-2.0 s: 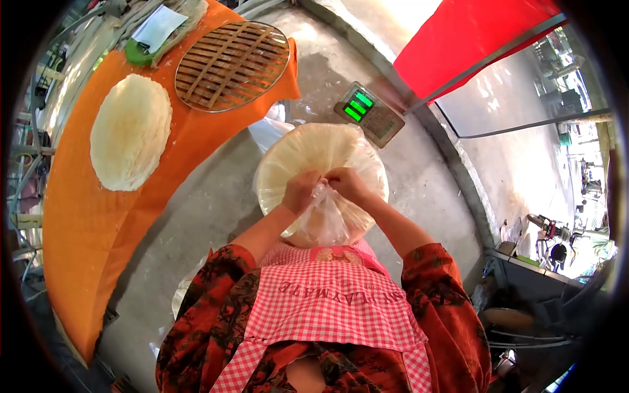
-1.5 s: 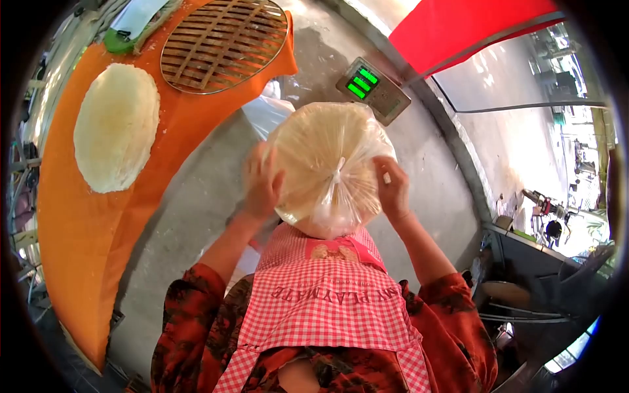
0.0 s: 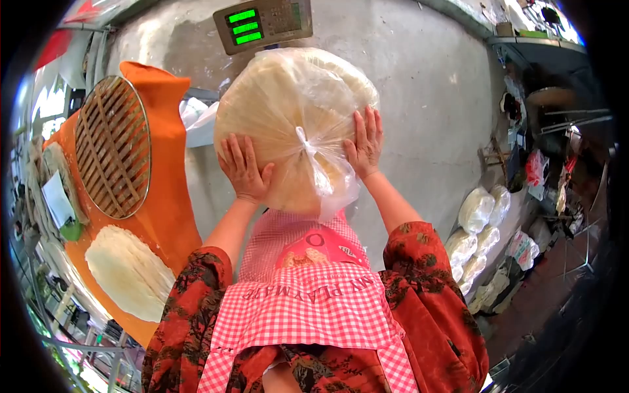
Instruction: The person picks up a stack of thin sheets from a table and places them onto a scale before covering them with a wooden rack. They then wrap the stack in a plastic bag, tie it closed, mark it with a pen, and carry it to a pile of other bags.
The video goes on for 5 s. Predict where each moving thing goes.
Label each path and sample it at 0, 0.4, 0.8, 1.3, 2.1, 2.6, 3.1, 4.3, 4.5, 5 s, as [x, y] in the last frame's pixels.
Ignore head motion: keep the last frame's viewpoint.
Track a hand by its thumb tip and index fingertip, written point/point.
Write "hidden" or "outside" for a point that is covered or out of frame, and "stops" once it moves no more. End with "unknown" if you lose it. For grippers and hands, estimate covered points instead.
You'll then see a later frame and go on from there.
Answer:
black marker pen: [69, 223] [69, 223] [69, 223] [69, 223] [42, 210] [282, 323] [302, 329] outside [426, 380] [251, 205]
left hand: [271, 162]/[247, 137] [262, 162]/[238, 139] [257, 170]/[233, 147] [70, 213]/[73, 216] [36, 207]/[41, 205] [261, 307]/[267, 302] [280, 320]/[271, 312] [96, 121]/[106, 145] [113, 134]/[122, 154] [121, 294]/[138, 295]
right hand: [344, 138]/[356, 113] [343, 163]/[354, 137] [343, 164]/[346, 141] [367, 164]/[378, 138] [282, 236]/[283, 225] [275, 309]/[257, 298] [309, 313]/[317, 301] outside [422, 384]/[426, 382] [265, 180]/[267, 166]

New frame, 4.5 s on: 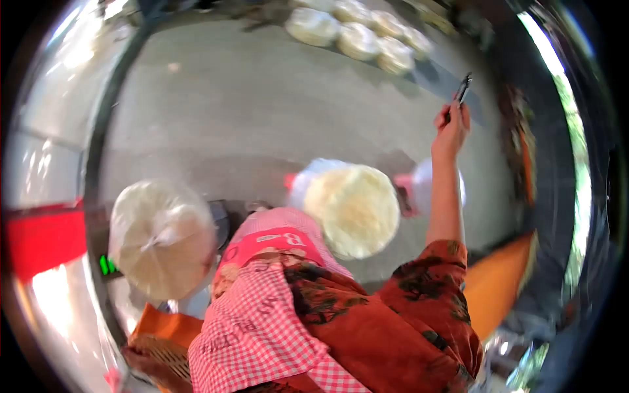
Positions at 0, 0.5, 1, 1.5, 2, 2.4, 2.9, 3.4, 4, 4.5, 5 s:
black marker pen: [459, 96] [143, 279] [147, 270] [160, 331] [201, 370] [210, 376] [207, 371] outside outside stops
left hand: [118, 345]/[129, 346] outside/[211, 389] outside outside/[224, 390] outside outside outside outside [223, 352]/[225, 351] [287, 290]/[287, 288] [277, 273]/[278, 272]
right hand: [456, 104]/[454, 98] [143, 281]/[141, 277] [146, 274]/[149, 271] [160, 346]/[157, 343] [199, 392]/outside outside [210, 390]/outside [198, 284]/[195, 278] [160, 238]/[149, 237] [165, 249]/[154, 247] [162, 246]/[153, 246]

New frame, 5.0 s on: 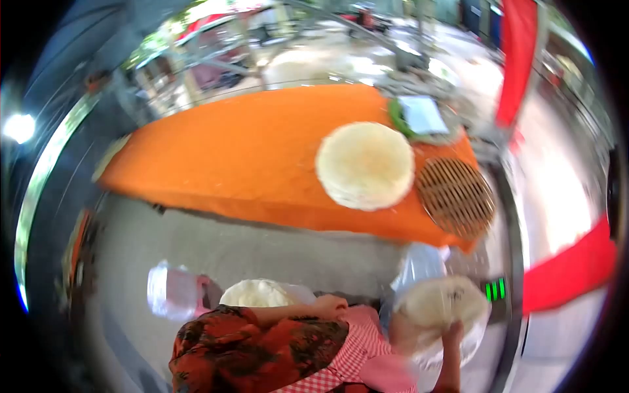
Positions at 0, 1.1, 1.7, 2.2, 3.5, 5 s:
tied plastic bag of thin sheets: [440, 322] [452, 316] [444, 324] [454, 329] [452, 327] [439, 326]
left hand: [346, 313]/[345, 310] [428, 282]/[432, 291] [414, 276]/[412, 275] [450, 282]/[451, 272] [451, 282]/[452, 279] [448, 276]/[447, 273]
right hand: [441, 326]/[450, 324] [451, 326]/[454, 323] [448, 327]/[451, 325] [474, 339]/[479, 338] [451, 325]/[452, 324] [445, 314]/[448, 312]

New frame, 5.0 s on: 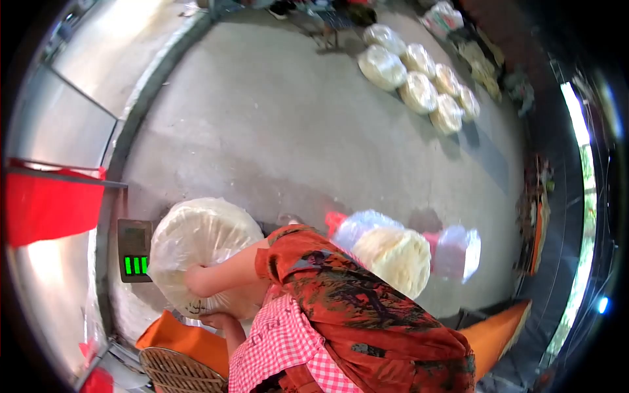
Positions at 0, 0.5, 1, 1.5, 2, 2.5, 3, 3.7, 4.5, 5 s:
tied plastic bag of thin sheets: [208, 257] [206, 274] [289, 192] [450, 129] [497, 142] [505, 161] [503, 155] [505, 128] [510, 125] [503, 116]
left hand: [199, 315]/[197, 312] [207, 322]/[206, 309] [240, 277]/[242, 254] [353, 104]/[347, 111] [415, 56]/[411, 58] [479, 84]/[477, 84] [453, 97]/[451, 96] [491, 112]/[489, 114] [505, 131]/[503, 131] [513, 145]/[512, 147]
right hand: [208, 290]/[203, 288] [229, 299]/[225, 296] [330, 228]/[323, 227] [435, 149]/[431, 149] [486, 156]/[483, 162] [495, 169]/[494, 171] [500, 168]/[500, 170] [503, 139]/[503, 141] [508, 130]/[507, 131] [503, 124]/[502, 125]

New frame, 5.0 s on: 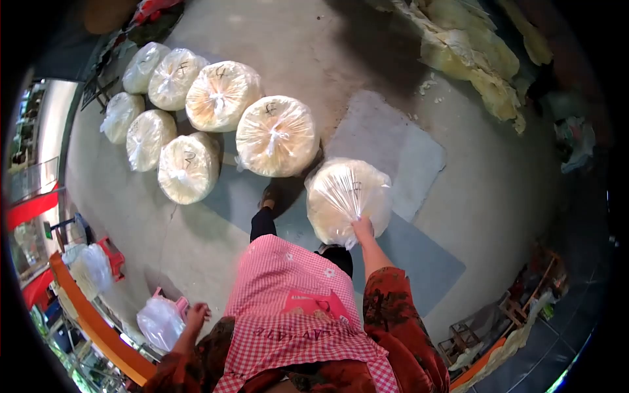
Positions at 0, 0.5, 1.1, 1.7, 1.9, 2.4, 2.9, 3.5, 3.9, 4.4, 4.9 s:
tied plastic bag of thin sheets: [348, 200] [342, 172] [335, 175] [307, 205] [307, 205] hidden hidden hidden hidden hidden hidden
left hand: [205, 306]/[206, 305] [274, 254]/[270, 248] [313, 197]/[322, 178] [236, 342]/[234, 341] [256, 355]/[257, 354] [222, 344]/[224, 341] [172, 343]/[172, 340] [164, 349]/[165, 349] [122, 337]/[123, 337] [82, 323]/[82, 324] [80, 317]/[79, 319]
right hand: [351, 222]/[356, 219] [354, 211]/[353, 201] [359, 170]/[371, 161] [319, 214]/[321, 213] [282, 230]/[288, 226] [189, 300]/[195, 291] [137, 297]/[140, 294] [92, 293]/[93, 291] [82, 298]/[83, 296] [64, 288]/[65, 288] [54, 271]/[55, 271]

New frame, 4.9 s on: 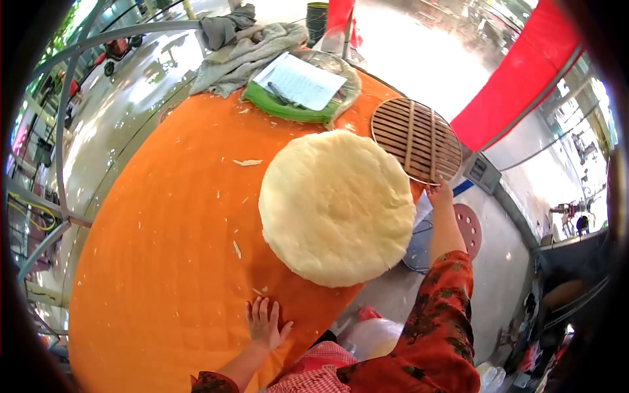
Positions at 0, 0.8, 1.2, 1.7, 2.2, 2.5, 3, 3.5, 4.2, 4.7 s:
round slatted wooden rack: [417, 140] [472, 336] outside [396, 387] [416, 387] [422, 375] [424, 359] [426, 367] [419, 378] [418, 379]
open clear plastic bag: [374, 337] [374, 337] [374, 337] [374, 337] [374, 337] [374, 337] [398, 337] [418, 334] [428, 346] [433, 351]
left hand: [290, 324]/[276, 305] [291, 324]/[280, 309] [288, 325]/[277, 307] [337, 386]/[343, 375] [382, 379]/[385, 368] [381, 378]/[381, 362] [372, 330]/[369, 328] [398, 339]/[398, 337] [420, 331]/[420, 330] [433, 339]/[433, 337]
right hand: [440, 177]/[436, 177] [476, 380]/[475, 374] outside outside [415, 392]/[431, 388] [417, 376]/[434, 374] [413, 365]/[429, 364] [413, 367]/[428, 366] stops

